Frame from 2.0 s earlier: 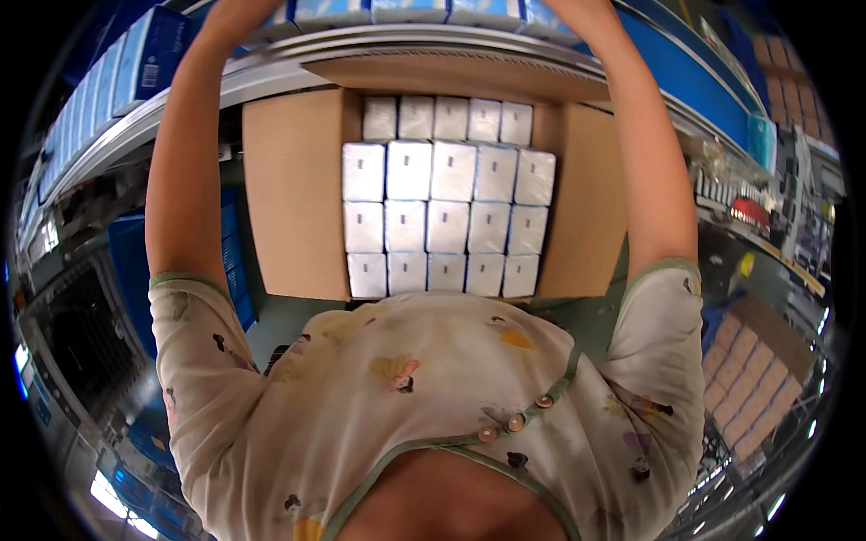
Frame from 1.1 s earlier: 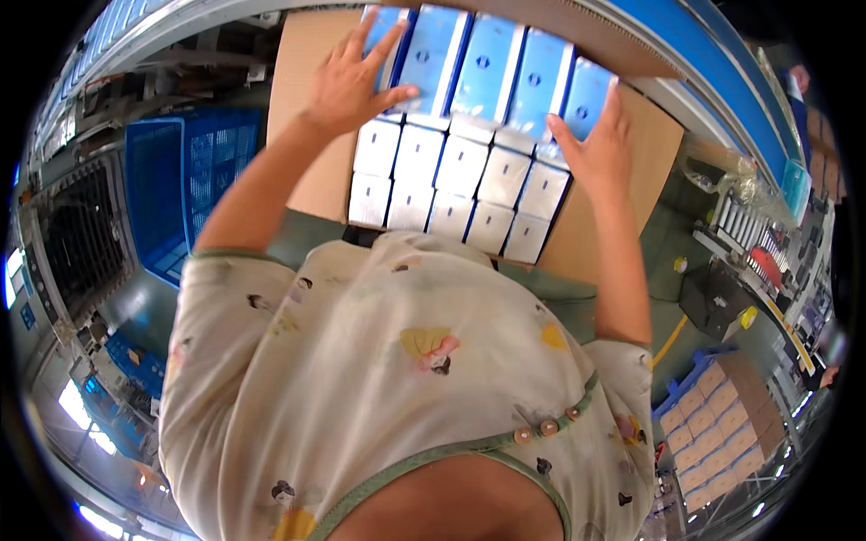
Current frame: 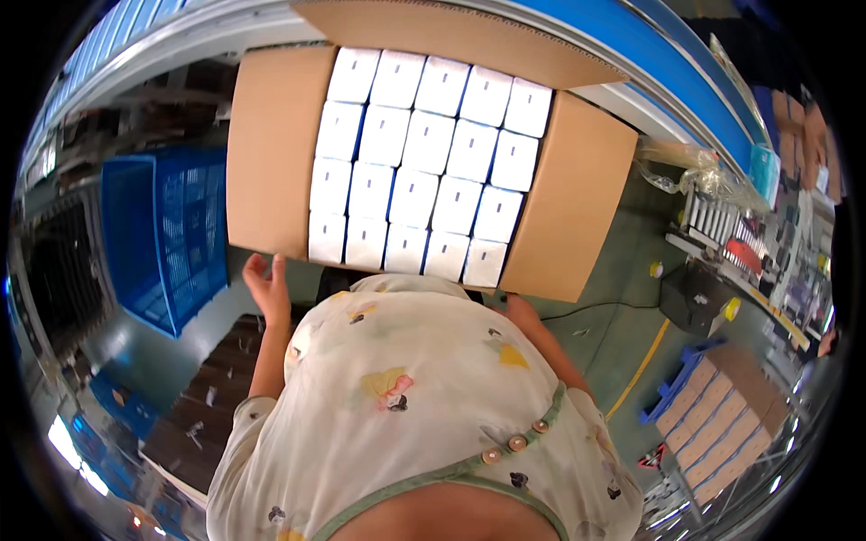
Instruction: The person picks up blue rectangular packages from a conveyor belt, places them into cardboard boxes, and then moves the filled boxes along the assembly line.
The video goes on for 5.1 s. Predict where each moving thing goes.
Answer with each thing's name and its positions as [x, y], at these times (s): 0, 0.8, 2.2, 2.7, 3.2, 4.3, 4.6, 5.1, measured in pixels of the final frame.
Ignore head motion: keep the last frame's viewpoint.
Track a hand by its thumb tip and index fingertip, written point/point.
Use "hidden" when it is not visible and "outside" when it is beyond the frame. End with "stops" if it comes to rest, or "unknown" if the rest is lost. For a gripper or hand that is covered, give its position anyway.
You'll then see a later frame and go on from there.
brown cardboard box: [428, 169] [408, 229] [399, 155] [437, 164] [469, 196] [499, 211] [602, 296] [677, 318]
left hand: [283, 256]/[268, 249] [307, 286]/[311, 264] [289, 138]/[264, 116] [392, 240]/[394, 196] [398, 241]/[413, 224] [455, 114]/[428, 118] [631, 211]/[604, 199] [721, 260]/[704, 251]
right hand: [489, 306]/[500, 300] [502, 330]/[487, 323] [424, 207]/[469, 174] [433, 181]/[469, 155] [462, 216]/[483, 176] [578, 255]/[558, 244] [626, 350]/[618, 333] unknown

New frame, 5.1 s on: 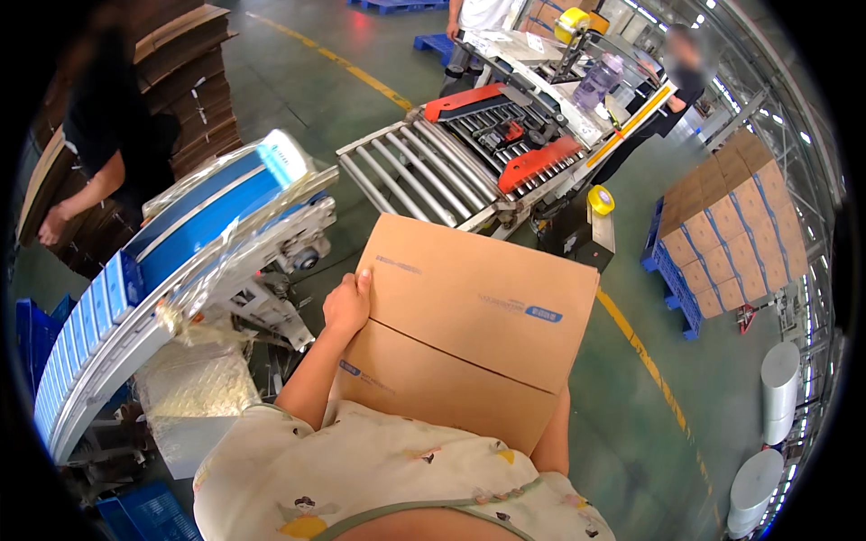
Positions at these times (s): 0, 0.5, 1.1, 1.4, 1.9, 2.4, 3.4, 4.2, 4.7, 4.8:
brown cardboard box: [457, 345] [454, 206] [431, 137] [437, 128] [475, 110] [485, 112] hidden hidden hidden hidden
brown cardboard box: hidden hidden hidden hidden hidden hidden outside [82, 463] [121, 505] [124, 503]
left hand: [366, 270]/[354, 288] [379, 161]/[371, 179] [374, 146]/[361, 157] [400, 141]/[372, 140] [417, 126]/[410, 132] [392, 258]/[378, 266] outside unknown

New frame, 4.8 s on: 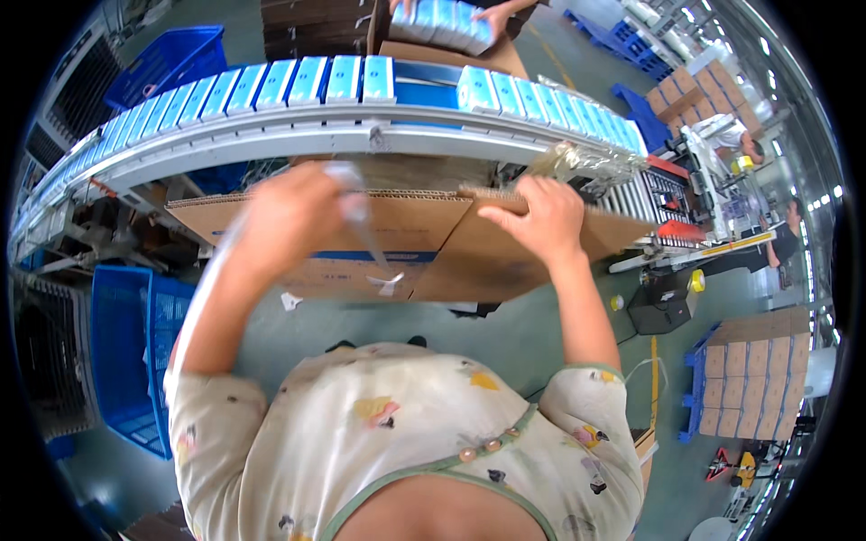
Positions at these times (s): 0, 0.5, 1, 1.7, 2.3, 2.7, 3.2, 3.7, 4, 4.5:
brown cardboard box: [413, 243] [376, 229] [414, 234] [410, 217] [413, 234] [444, 243] [375, 266] [372, 254] [370, 266] [370, 230]
left hand: [315, 210]/[302, 206] [253, 390]/[242, 385] [223, 202]/[215, 186] [398, 251]/[413, 226] [278, 251]/[293, 239] [297, 298]/[306, 283] [340, 398]/[377, 362] [255, 250]/[252, 238] [209, 268]/[204, 272] [395, 87]/[393, 62]
right hand: [486, 214]/[525, 198] [436, 182]/[490, 169] [496, 282]/[507, 260] [492, 323]/[487, 314] [471, 198]/[479, 186] [575, 220]/[557, 221] [463, 330]/[453, 338] [515, 235]/[505, 241] [513, 294]/[518, 297] [563, 116]/[575, 115]

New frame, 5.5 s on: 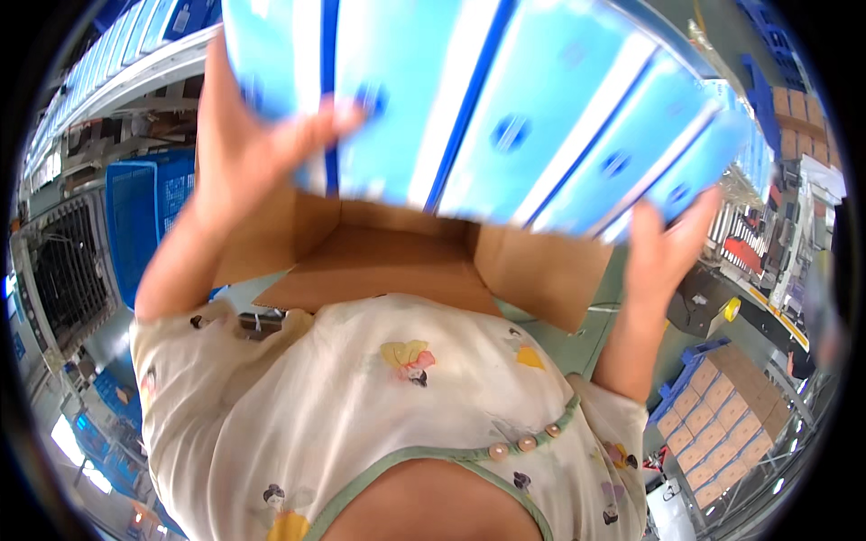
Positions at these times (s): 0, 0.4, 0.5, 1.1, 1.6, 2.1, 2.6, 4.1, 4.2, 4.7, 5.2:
row of five blue tissue packs: [494, 119] [388, 224] [390, 222] [403, 220] stops
row of four blue tissue packs: [744, 142] [744, 142] [744, 142] [705, 120] [556, 16] outside outside hidden hidden hidden hidden
left hand: [367, 108]/[299, 17] [365, 224]/[351, 226] [372, 232]/[364, 227] [386, 168]/[394, 145] [271, 139]/[278, 113] [163, 9]/[153, 16] [191, 0]/outside [158, 34]/[155, 28] [160, 50]/[162, 40] [267, 142]/[261, 117] [310, 174]/[278, 130]
right hand: [640, 187]/[680, 159] [417, 235]/[424, 241] [408, 246]/[415, 234] [747, 142]/[755, 170] [634, 39]/[619, 30] outside [494, 31]/[498, 15] [562, 199]/[582, 187] [539, 235]/[575, 224] [499, 228]/[553, 199] [492, 218]/[539, 186]

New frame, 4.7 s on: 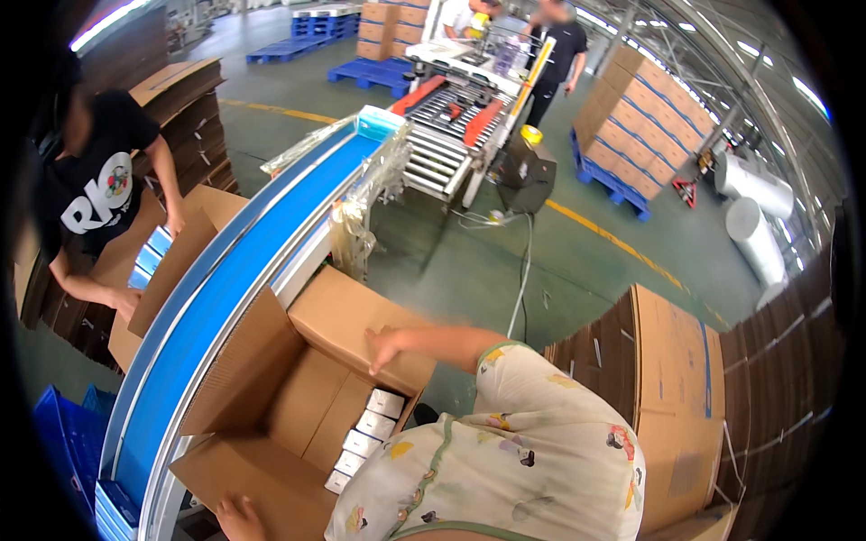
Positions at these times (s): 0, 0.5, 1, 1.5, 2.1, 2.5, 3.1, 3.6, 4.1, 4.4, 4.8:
row of five blue tissue packs: hidden hidden hidden hidden hidden hidden hidden hidden [117, 514] [122, 504] [147, 391]
left hand: [245, 495]/[229, 492] [298, 493]/[256, 498] [297, 488]/[270, 477] [262, 491]/[244, 487] outside/[637, 499] outside/[610, 505] outside [141, 520]/[130, 518] unknown
right hand: [375, 374]/[367, 324] [376, 376]/[360, 331] [376, 373]/[361, 329] [377, 371]/[361, 329] [375, 370]/[358, 328] [373, 374]/[355, 331] [385, 363]/[372, 330] [392, 352]/[373, 314] [366, 307]/[371, 303] [326, 292]/[335, 299] [202, 305]/[209, 269]

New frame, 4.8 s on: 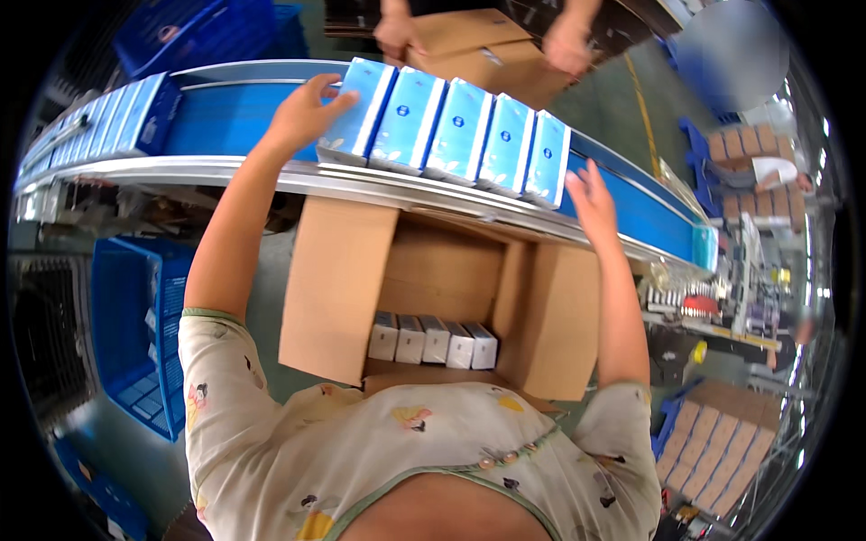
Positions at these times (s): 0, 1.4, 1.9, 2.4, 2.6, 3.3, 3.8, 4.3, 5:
row of five blue tissue packs: [453, 131] [441, 312] [441, 320] stops
row of five blue tissue packs: hidden hidden hidden [192, 108] [215, 99] [468, 142] [531, 146] [462, 291] [435, 290]
left hand: [359, 100]/[336, 79] [414, 300]/[389, 286] [444, 245]/[431, 239] [169, 131]/[168, 129] [195, 113]/[188, 115] [372, 110]/[349, 88] [464, 133]/[396, 62] [412, 289]/[382, 241] [427, 268]/[422, 259]
right hand: [568, 177]/[589, 162] [474, 307]/[489, 298] [476, 274]/[475, 271] [503, 284]/[502, 297] [510, 294]/[507, 306] [534, 172]/[564, 155] [597, 185]/[615, 159] [515, 308]/[535, 283] [436, 261]/[434, 256]

